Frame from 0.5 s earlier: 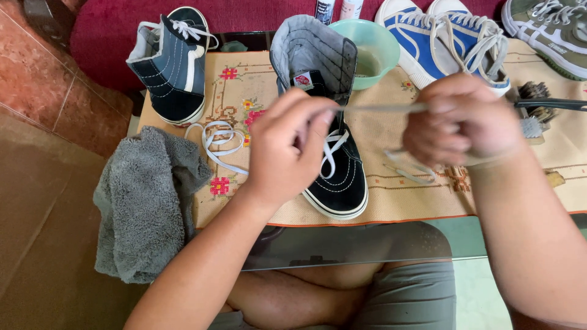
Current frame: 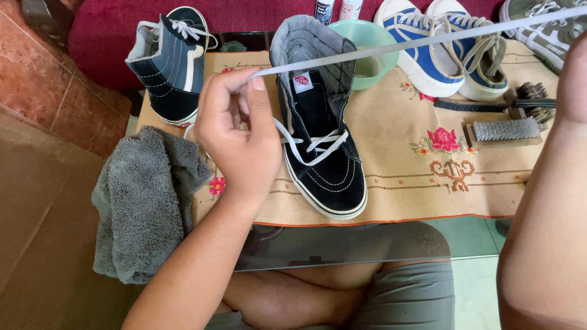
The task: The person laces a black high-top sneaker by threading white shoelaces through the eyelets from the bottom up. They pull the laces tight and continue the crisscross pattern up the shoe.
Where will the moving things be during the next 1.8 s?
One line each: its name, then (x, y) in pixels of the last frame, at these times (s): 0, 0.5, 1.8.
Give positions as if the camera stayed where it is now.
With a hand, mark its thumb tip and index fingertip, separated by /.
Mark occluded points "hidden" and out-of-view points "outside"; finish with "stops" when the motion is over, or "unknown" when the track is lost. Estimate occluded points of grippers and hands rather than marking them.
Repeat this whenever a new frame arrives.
white shoelace: (349, 56) (450, 195) (358, 169)
left hand: (254, 80)/(262, 79) (359, 146)/(368, 144) (294, 124)/(282, 147)

